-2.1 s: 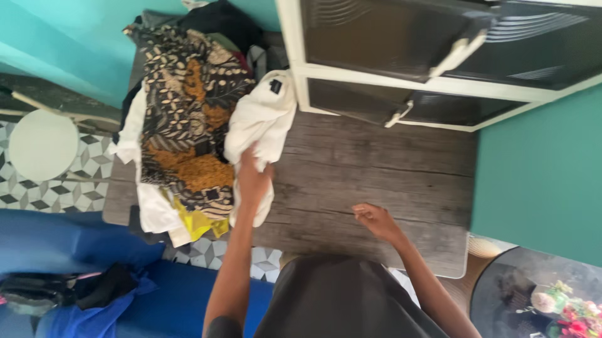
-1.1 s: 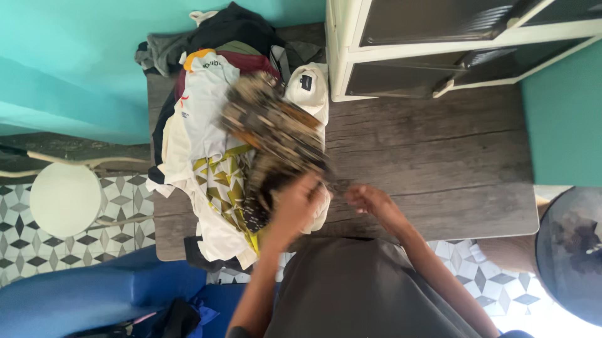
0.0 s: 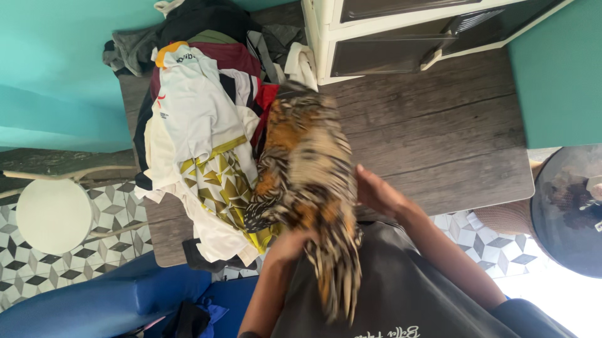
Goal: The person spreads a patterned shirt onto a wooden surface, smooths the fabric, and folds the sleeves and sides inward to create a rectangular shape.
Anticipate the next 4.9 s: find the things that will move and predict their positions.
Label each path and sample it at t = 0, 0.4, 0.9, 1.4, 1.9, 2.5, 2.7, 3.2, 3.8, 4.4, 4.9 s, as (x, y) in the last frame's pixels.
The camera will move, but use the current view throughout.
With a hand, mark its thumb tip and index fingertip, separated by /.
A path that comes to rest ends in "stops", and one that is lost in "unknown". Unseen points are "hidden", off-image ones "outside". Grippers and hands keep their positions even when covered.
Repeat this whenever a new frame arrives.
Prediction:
black and orange batik shirt: (310, 183) (331, 181) (374, 181) (500, 201) (555, 174) (492, 130) (495, 128) (493, 128) (509, 155) (558, 155) (574, 140)
left hand: (317, 233)/(319, 229) (341, 251)/(345, 228) (356, 245)/(372, 226) (429, 219)/(440, 196) (370, 142)/(365, 135) (467, 172)/(431, 152) (449, 155)/(444, 150) (432, 160)/(434, 155) (505, 154)/(503, 117) (485, 119)/(484, 113) (520, 122)/(515, 128)
right hand: (360, 165)/(339, 171) (408, 151)/(376, 148) (482, 188)/(460, 172) (532, 193)/(516, 185) outside (595, 112)/(586, 115) outside (597, 116)/(565, 116) (569, 162)/(551, 147) outside outside

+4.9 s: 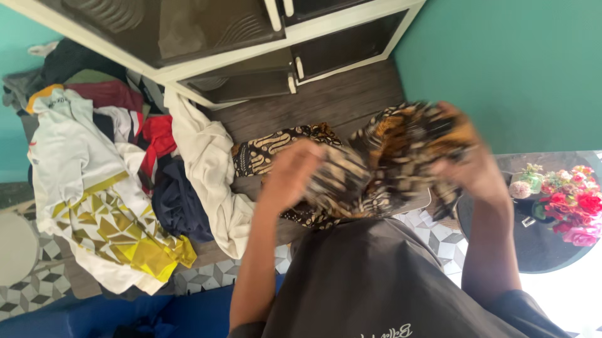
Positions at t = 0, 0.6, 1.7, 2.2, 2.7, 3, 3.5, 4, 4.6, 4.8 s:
black and orange batik shirt: (372, 169) (390, 211) (365, 194) (318, 152) (314, 152) (315, 155) (312, 153) (315, 176) (308, 168) (306, 162)
left hand: (319, 155)/(322, 160) (327, 170)/(338, 177) (289, 187)/(295, 183) (255, 180)/(240, 171) (280, 208)/(274, 203) (259, 206)/(269, 199) (279, 225)/(276, 222) (241, 233)/(245, 223) (278, 231)/(264, 210) (283, 238)/(277, 218)
right hand: (435, 167)/(443, 115) (393, 209)/(380, 184) (427, 154)/(437, 147) (381, 131)/(393, 119) (367, 195)/(365, 191) (357, 204)/(353, 194) (354, 217)/(348, 207) (398, 208)/(393, 202) (337, 234)/(341, 210) (339, 231)/(343, 209)

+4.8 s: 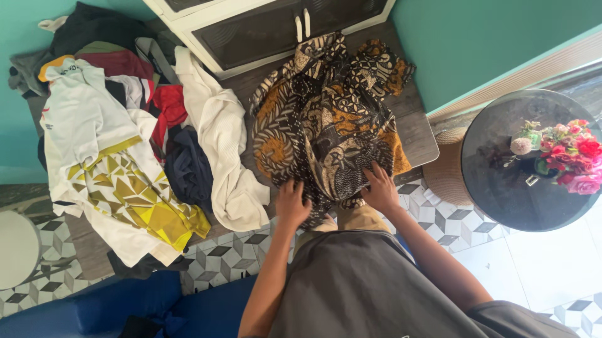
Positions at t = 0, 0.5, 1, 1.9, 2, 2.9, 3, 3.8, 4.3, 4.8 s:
black and orange batik shirt: (327, 124) (328, 125) (331, 119) (354, 111) (355, 110) (348, 116) (341, 116) (322, 120) (314, 128) (312, 140)
left hand: (308, 201)/(301, 182) (306, 195)/(306, 187) (259, 140)/(245, 135) (324, 144)/(318, 138) (316, 142)/(310, 141) (232, 146)/(223, 144) (176, 170)/(164, 170) (234, 148)/(227, 139) (307, 177)/(297, 185) (254, 180)/(247, 183)
right hand: (363, 191)/(365, 168) (361, 183)/(365, 170) (343, 151)/(344, 145) (355, 104)/(348, 103) (362, 103)/(355, 94) (361, 97)/(355, 95) (352, 97)/(345, 95) (385, 117)/(381, 114) (391, 143)/(398, 136) (384, 171)/(385, 177)

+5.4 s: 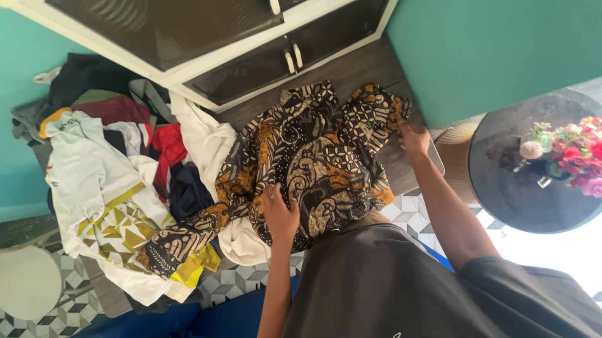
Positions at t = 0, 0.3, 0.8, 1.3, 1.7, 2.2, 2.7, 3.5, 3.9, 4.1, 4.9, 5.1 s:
black and orange batik shirt: (306, 169) (309, 165) (317, 160) (321, 152) (295, 167) (303, 162) (304, 157) (313, 156) (312, 160) (313, 159) (307, 164) (307, 164)
left hand: (292, 198)/(276, 182) (303, 200)/(287, 187) (302, 193)/(288, 183) (295, 169)/(283, 151) (234, 170)/(217, 157) (237, 165)/(219, 153) (310, 184)/(296, 168) (286, 229)/(274, 228) (260, 239)/(264, 230) (254, 238)/(260, 231) (125, 231)/(127, 229) (152, 224)/(125, 235)
right hand: (402, 123)/(405, 127) (422, 129)/(421, 132) (486, 161)/(484, 165) (403, 169)/(405, 154) (352, 184)/(349, 165) (415, 164)/(414, 160) (353, 122)/(353, 105) (387, 193)/(393, 188) (412, 175)/(402, 174) (417, 170)/(409, 170) (347, 217)/(342, 198) (346, 218)/(342, 199)

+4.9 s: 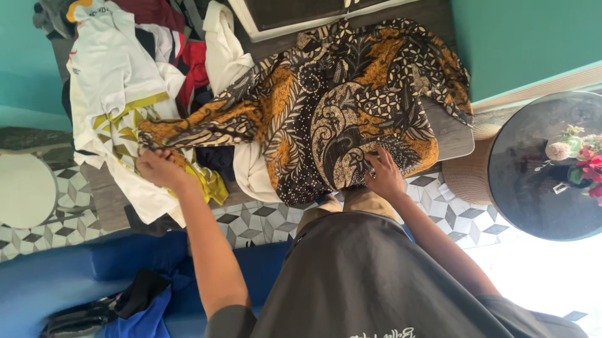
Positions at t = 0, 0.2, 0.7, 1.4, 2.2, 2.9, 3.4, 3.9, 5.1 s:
black and orange batik shirt: (339, 113) (340, 113) (341, 112) (339, 119) (339, 116) (350, 94) (340, 104) (343, 114) (353, 103)
left hand: (150, 150)/(151, 150) (178, 146)/(149, 154) (315, 152)/(299, 133) (355, 134)/(340, 119) (415, 123)/(417, 124) (420, 100)/(410, 88) (335, 108)/(338, 96) (342, 144)/(328, 146) (418, 123)/(415, 118)
right hand: (368, 175)/(366, 156) (367, 176)/(367, 156) (384, 169)/(390, 146) (476, 127)/(468, 136) (468, 129)/(438, 139) (412, 133)/(411, 125) (410, 101)/(406, 93) (407, 105)/(406, 101) (407, 82)/(417, 64)

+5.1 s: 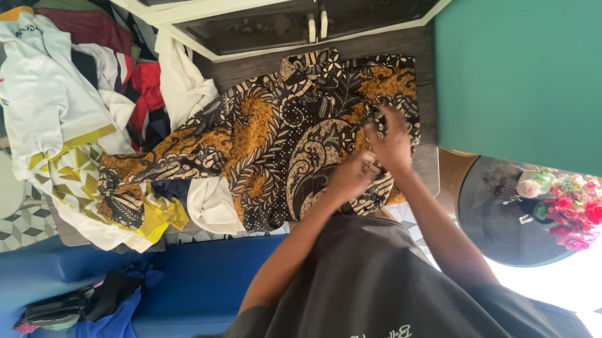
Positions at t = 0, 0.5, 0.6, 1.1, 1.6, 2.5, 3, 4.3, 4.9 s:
black and orange batik shirt: (310, 139) (304, 134) (303, 135) (304, 126) (307, 127) (311, 125) (310, 133) (302, 139) (304, 132)
left hand: (374, 171)/(373, 162) (234, 145)/(223, 130) (241, 134)/(230, 118) (246, 79)/(231, 57) (272, 133)/(264, 119) (257, 144)/(240, 128) (310, 165)/(301, 144) (266, 187)/(252, 169) (265, 161)/(251, 143)
right hand: (369, 124)/(381, 107) (428, 129)/(437, 108) (391, 135)/(399, 111) (356, 82)/(369, 61) (330, 126)/(335, 104) (369, 113)/(380, 91) (316, 171)/(317, 148) (345, 177)/(356, 157) (343, 151)/(352, 129)

